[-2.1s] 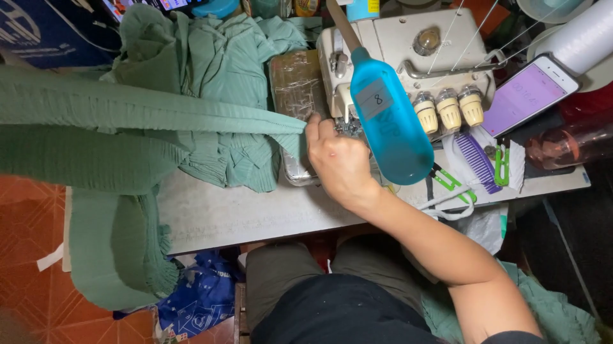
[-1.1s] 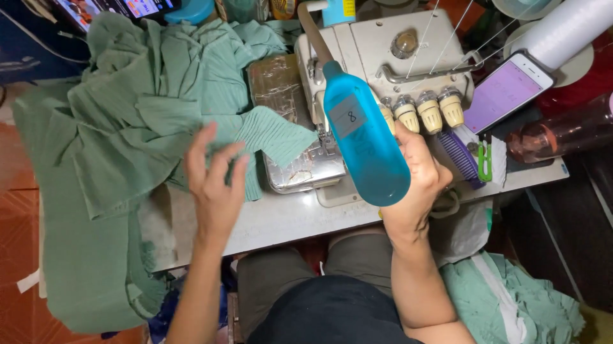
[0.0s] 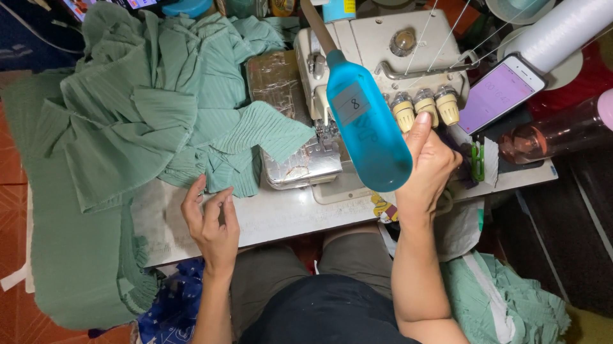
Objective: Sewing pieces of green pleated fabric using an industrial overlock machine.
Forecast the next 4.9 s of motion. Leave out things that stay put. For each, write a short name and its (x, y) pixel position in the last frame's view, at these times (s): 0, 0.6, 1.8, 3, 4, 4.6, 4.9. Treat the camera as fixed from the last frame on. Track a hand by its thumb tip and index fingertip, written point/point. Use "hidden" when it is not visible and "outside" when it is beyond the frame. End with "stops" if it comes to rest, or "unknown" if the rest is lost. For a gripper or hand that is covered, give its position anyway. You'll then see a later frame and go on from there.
green pleated fabric strip: (239, 127) (239, 127) (239, 127) (239, 127) (239, 127) (251, 75) (233, 68)
green pleated fabric strip: (72, 220) (72, 220) (65, 213) (274, 260) (309, 192) (308, 183) (303, 179)
left hand: (226, 194)/(230, 190) (211, 156)/(189, 128) (107, 291)/(93, 293) (243, 248)/(252, 243) (289, 148)/(291, 145) (310, 160)/(304, 120) (292, 119)/(293, 96)
right hand: (421, 117)/(397, 149) (331, 226)/(337, 236) (270, 283)/(275, 281) (298, 267)/(314, 275) (322, 238)/(316, 220) (318, 237)/(316, 221) (315, 237)/(315, 217)

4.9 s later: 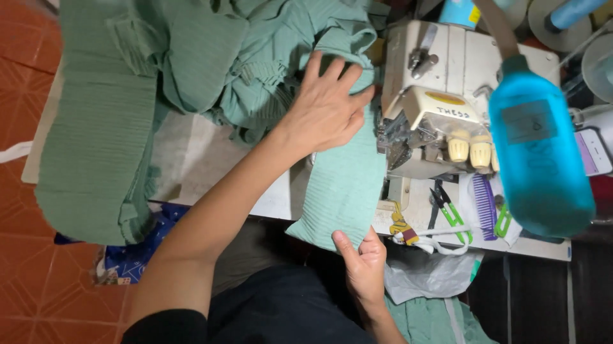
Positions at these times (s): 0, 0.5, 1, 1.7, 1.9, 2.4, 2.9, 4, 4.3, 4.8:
green pleated fabric strip: (340, 33) (320, 13) (335, 10) hidden hidden hidden hidden hidden hidden hidden
green pleated fabric strip: (345, 172) (344, 151) (345, 132) (342, 97) (338, 88) (318, 55) (307, 51) stops
green pleated fabric strip: (101, 119) (101, 119) (101, 119) (101, 119) (101, 119) (101, 119) (101, 119) (106, 109) (107, 110) (240, 153)
left hand: (361, 109)/(371, 86) (352, 56)/(345, 36) (325, 9)/(314, 14) outside outside outside (152, 102)/(127, 74) (64, 213)/(45, 200) (49, 202)/(34, 213) (312, 279)/(331, 278)
right hand: (337, 233)/(341, 214) (334, 234)/(361, 207) (344, 233)/(367, 210) (353, 212)/(373, 187) (357, 201)/(380, 175) (369, 180)/(381, 155) (354, 217)/(356, 193) (450, 160)/(451, 193) (446, 154)/(487, 179) (343, 293)/(317, 222)

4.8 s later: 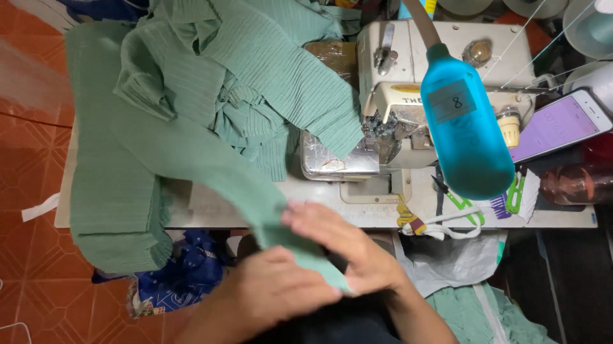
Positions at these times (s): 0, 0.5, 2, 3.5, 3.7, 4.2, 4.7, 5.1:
green pleated fabric strip: (283, 72) (283, 72) (283, 72) (283, 72) (283, 72) (263, 38) (256, 32) (243, 23)
green pleated fabric strip: (225, 172) (332, 199) (345, 226) (347, 200) (347, 202) (340, 174) (339, 152) (336, 133)
left hand: (302, 278)/(319, 275) (352, 144)/(346, 145) outside (365, 184)/(370, 153) (359, 174)/(365, 147) (355, 134)/(359, 107) (336, 80)/(342, 53) (317, 41)/(301, 39)
right hand: (334, 288)/(303, 224) (336, 245)/(325, 234) (360, 164)/(353, 139) (345, 235)/(335, 217) (346, 236)/(337, 220) (346, 233)/(344, 212) (344, 235)/(371, 203) (341, 234)/(362, 202)

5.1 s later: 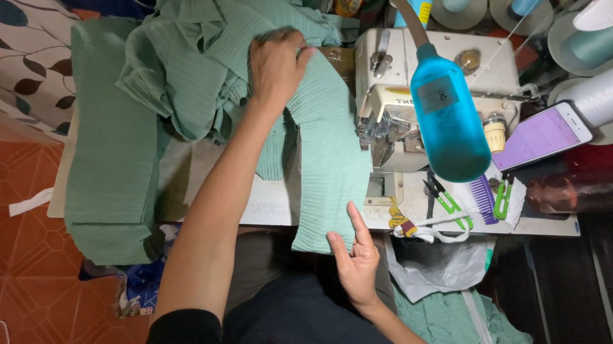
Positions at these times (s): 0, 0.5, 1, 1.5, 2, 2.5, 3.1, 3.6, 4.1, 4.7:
green pleated fabric strip: (244, 29) (208, 11) outside hidden hidden hidden hidden hidden hidden hidden
green pleated fabric strip: (330, 139) (320, 107) (309, 88) (283, 66) stops
green pleated fabric strip: (110, 148) (110, 148) (110, 148) (110, 148) (110, 148) (112, 149) (203, 198) (336, 207) (341, 195) (344, 190)
left hand: (315, 50)/(300, 47) (257, 3)/(249, 11) outside (177, 34)/outside (125, 218)/(106, 216) (133, 237)/(114, 225) (297, 279)/(305, 283) (337, 222)/(331, 169) (349, 152)/(339, 150) (352, 138)/(344, 132)
right hand: (332, 236)/(353, 205) (339, 225)/(360, 197) (349, 188)/(361, 162) (345, 175)/(355, 145) (318, 217)/(309, 198) (305, 224)/(294, 211) (287, 300)/(279, 245) (347, 210)/(341, 200) (347, 206)/(341, 196) (340, 219)/(339, 211)

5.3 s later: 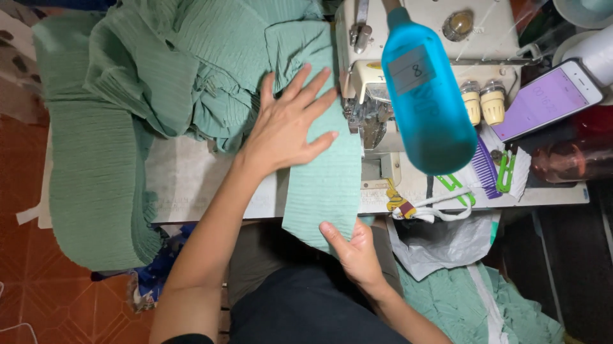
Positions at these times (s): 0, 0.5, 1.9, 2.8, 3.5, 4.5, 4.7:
green pleated fabric strip: (244, 33) (215, 30) hidden hidden hidden hidden hidden
green pleated fabric strip: (326, 167) (319, 140) (256, 57) (271, 51) stops
green pleated fabric strip: (96, 148) (96, 148) (96, 148) (96, 148) (95, 151) (239, 230) (283, 200)
left hand: (336, 134)/(337, 91) (323, 59)/(318, 31) outside (108, 217)/(88, 212) (113, 242)/(97, 245) (304, 327)/(298, 333) (322, 328)/(315, 314)
right hand: (324, 225)/(322, 207) (327, 231)/(358, 198) (342, 171)/(348, 143) (425, 150)/(405, 146) (405, 139)/(393, 160) (212, 176)/(202, 173) (274, 155)/(263, 135)

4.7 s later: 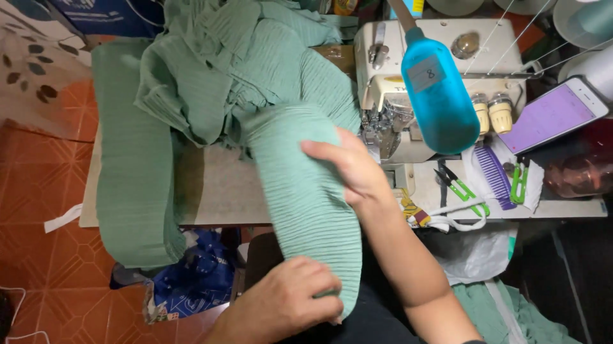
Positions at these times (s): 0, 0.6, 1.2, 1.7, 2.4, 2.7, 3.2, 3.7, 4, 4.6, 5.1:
green pleated fabric strip: (297, 62) (297, 62) (297, 62) (290, 46) (254, 22) (223, 21) hidden hidden hidden hidden hidden
green pleated fabric strip: (306, 196) (353, 186) (356, 178) (343, 156) (337, 131) (332, 108) (312, 81) (289, 61) stops
green pleated fabric strip: (132, 158) (132, 158) (132, 158) (132, 158) (132, 158) (132, 158) (132, 158) (132, 158) (132, 158) (128, 160) (325, 252)
left hand: (343, 313)/(336, 301) (364, 195)/(363, 160) (355, 165)/(363, 134) (350, 117)/(346, 84) (318, 47)/(308, 44) (287, 15)/(280, 19) outside (215, 20)/outside (182, 205)/(147, 198) (115, 234)/(113, 230) (310, 259)/(320, 239)
right hand: (300, 153)/(290, 138) (348, 207)/(342, 197) (353, 202)/(348, 191) (352, 210)/(367, 184) (352, 212)/(364, 188) (357, 203)/(370, 179) (361, 177)/(367, 153) (357, 172)/(364, 145) (356, 196)/(352, 176) (299, 225)/(297, 200) (328, 246)/(328, 246)

